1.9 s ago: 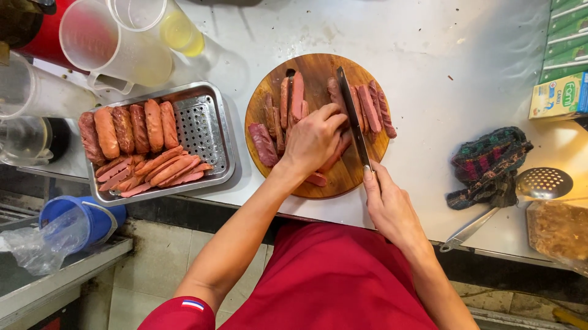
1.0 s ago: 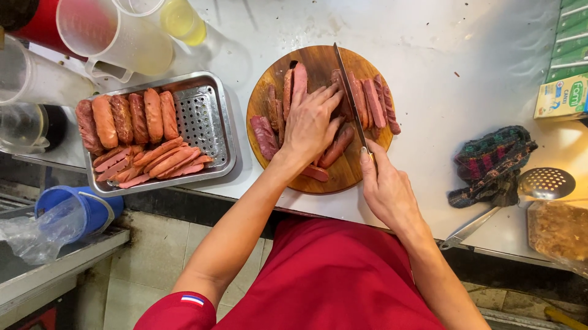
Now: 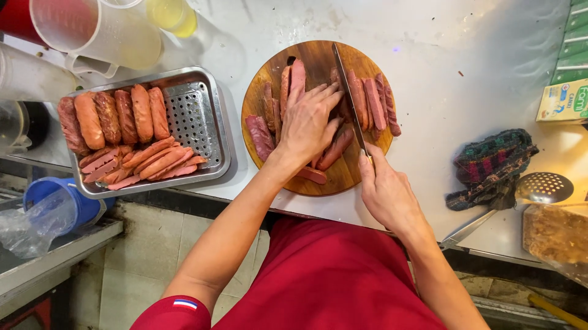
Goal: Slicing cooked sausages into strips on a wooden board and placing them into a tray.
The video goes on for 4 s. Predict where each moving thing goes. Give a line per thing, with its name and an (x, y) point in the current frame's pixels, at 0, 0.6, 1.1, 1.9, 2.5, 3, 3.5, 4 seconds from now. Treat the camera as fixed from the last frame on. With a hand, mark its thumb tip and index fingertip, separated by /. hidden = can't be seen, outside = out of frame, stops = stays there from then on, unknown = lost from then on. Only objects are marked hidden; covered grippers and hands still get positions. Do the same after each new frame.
kitchen knife with wooden handle: (355, 121) (359, 119) (354, 127) (354, 127) (355, 132) (355, 121) (359, 135) (370, 138)
left hand: (336, 120)/(339, 91) (336, 121)/(336, 90) (334, 121)/(336, 92) (333, 118)/(337, 89) (331, 117)/(334, 89) (332, 116)/(334, 89) (333, 110)/(328, 85) (361, 115)/(353, 88)
right hand: (364, 158)/(366, 144) (368, 160)/(371, 142) (363, 166)/(367, 148) (362, 167)/(367, 149) (364, 169)/(367, 151) (362, 156)/(365, 138) (370, 172)/(373, 154) (373, 176)/(384, 149)

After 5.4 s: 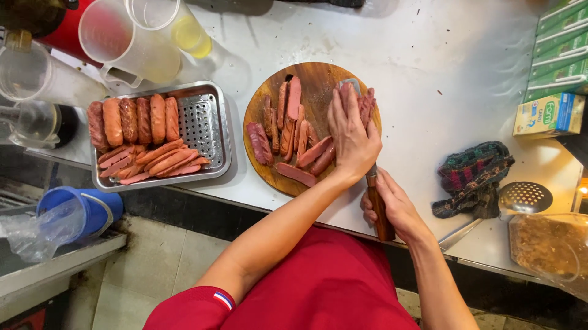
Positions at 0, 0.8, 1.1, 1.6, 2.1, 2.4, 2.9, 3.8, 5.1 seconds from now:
kitchen knife with wooden handle: (369, 160) (224, 158) (226, 169) (222, 170) (243, 173) (308, 165) (349, 149) (331, 151) (319, 141)
bunch of sausage strips: (360, 108) (186, 112) (176, 115) (166, 111) stops
left hand: (371, 120)/(348, 85) (200, 109)/(172, 92) (182, 114)/(162, 98) (193, 141)/(187, 126) (193, 148)/(190, 137) (215, 145)/(211, 137) (313, 129)/(303, 127) (316, 134)/(319, 97) (309, 141)/(318, 111)
right hand: (376, 176)/(361, 170) (231, 168)/(229, 171) (237, 185)/(234, 179) (226, 192)/(230, 176) (246, 198)/(249, 182) (305, 193)/(309, 174) (349, 176)/(352, 161) (332, 168)/(339, 152) (316, 173)/(328, 159)

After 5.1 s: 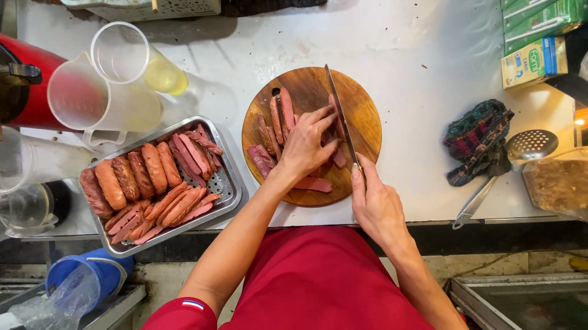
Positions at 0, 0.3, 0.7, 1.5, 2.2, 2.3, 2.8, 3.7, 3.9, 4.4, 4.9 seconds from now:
kitchen knife with wooden handle: (348, 139) (347, 137) (346, 138) (343, 136) (353, 150) (351, 151) (341, 152) (349, 146) (346, 144) stops
left hand: (334, 142)/(335, 111) (333, 141)/(334, 109) (333, 139)/(333, 107) (332, 140)/(331, 112) (323, 144)/(317, 123) (319, 146)/(310, 129) (336, 140)/(328, 125) (329, 140)/(327, 108) (329, 139)/(328, 108) (330, 137)/(326, 105) (328, 133)/(325, 105)

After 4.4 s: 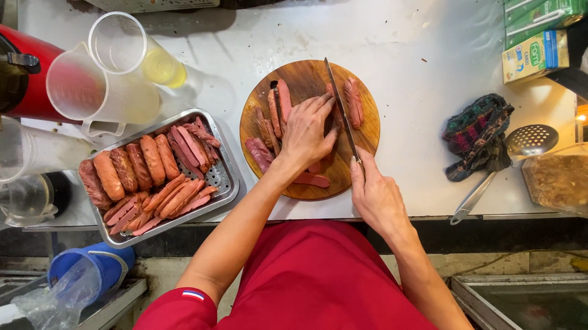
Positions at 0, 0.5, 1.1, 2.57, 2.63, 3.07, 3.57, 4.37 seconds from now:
pink sausage slice: (284, 101) (284, 101) (284, 101) (328, 100) (329, 100) (328, 98) (324, 106) (318, 98)
left hand: (334, 129)/(331, 96) (333, 125)/(330, 96) (331, 123)/(324, 94) (328, 122)/(326, 94) (328, 122)/(326, 93) (327, 121)/(325, 92) (326, 140)/(323, 108) (316, 117)/(311, 96)

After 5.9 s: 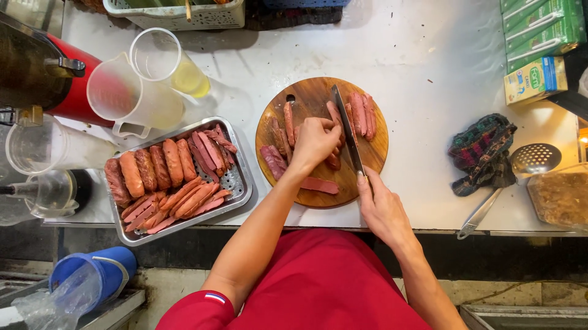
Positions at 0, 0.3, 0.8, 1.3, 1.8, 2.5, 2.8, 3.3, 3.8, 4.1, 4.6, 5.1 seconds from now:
kitchen knife with wooden handle: (353, 148) (352, 150) (352, 145) (351, 146) (350, 147) (362, 147) (363, 145) (358, 160) (432, 184) (439, 179) (397, 153) (266, 176)
bunch of sausage strips: (362, 115) (362, 115) (362, 115) (362, 115) (362, 115) (362, 115) (362, 115) (359, 115) (357, 115) (358, 113) (350, 110) (203, 148)
left hand: (338, 124)/(338, 133) (334, 132)/(331, 125) (335, 140)/(337, 113) (333, 141)/(336, 117) (332, 141)/(334, 119) (332, 137)/(329, 114) (344, 140)/(342, 125) (360, 120)/(351, 107) (370, 119)/(339, 92) (379, 123)/(340, 89) (360, 123)/(345, 97) (215, 152)/(192, 136)
right hand: (361, 177)/(363, 167) (360, 178)/(363, 167) (358, 173)/(362, 159) (355, 176)/(360, 162) (355, 174)/(359, 161) (365, 177)/(368, 164) (366, 174)/(373, 155) (366, 184)/(370, 163) (455, 202)/(442, 208) (462, 196)/(448, 201) (425, 166)/(413, 174) (290, 174)/(286, 187)

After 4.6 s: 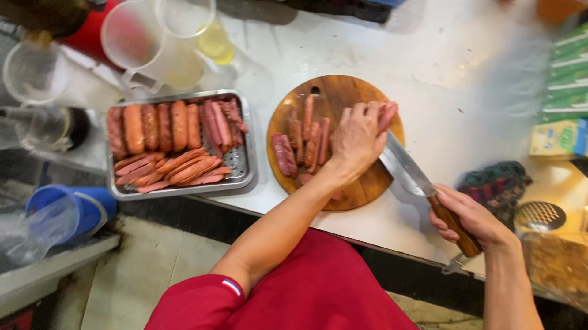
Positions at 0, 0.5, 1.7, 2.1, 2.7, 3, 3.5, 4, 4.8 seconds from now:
kitchen knife with wooden handle: (413, 174) (278, 167) hidden (375, 155) (387, 152) (385, 150) (383, 149) (368, 152) (383, 153)
bunch of sausage strips: (379, 119) (219, 121) stops
cooked sausage piece: hidden hidden hidden (355, 129) (379, 131) (377, 130) (375, 129) (365, 125) (375, 131)
left hand: (386, 135)/(378, 105) (231, 130)/(211, 107) (329, 125)/(317, 124) (361, 107)/(345, 121) (368, 151)/(377, 125) (367, 150)/(375, 125) (366, 148)/(374, 123) (357, 145)/(364, 122) (367, 148)/(374, 126)
right hand: (439, 195)/(424, 199) (304, 172)/(296, 183) unknown

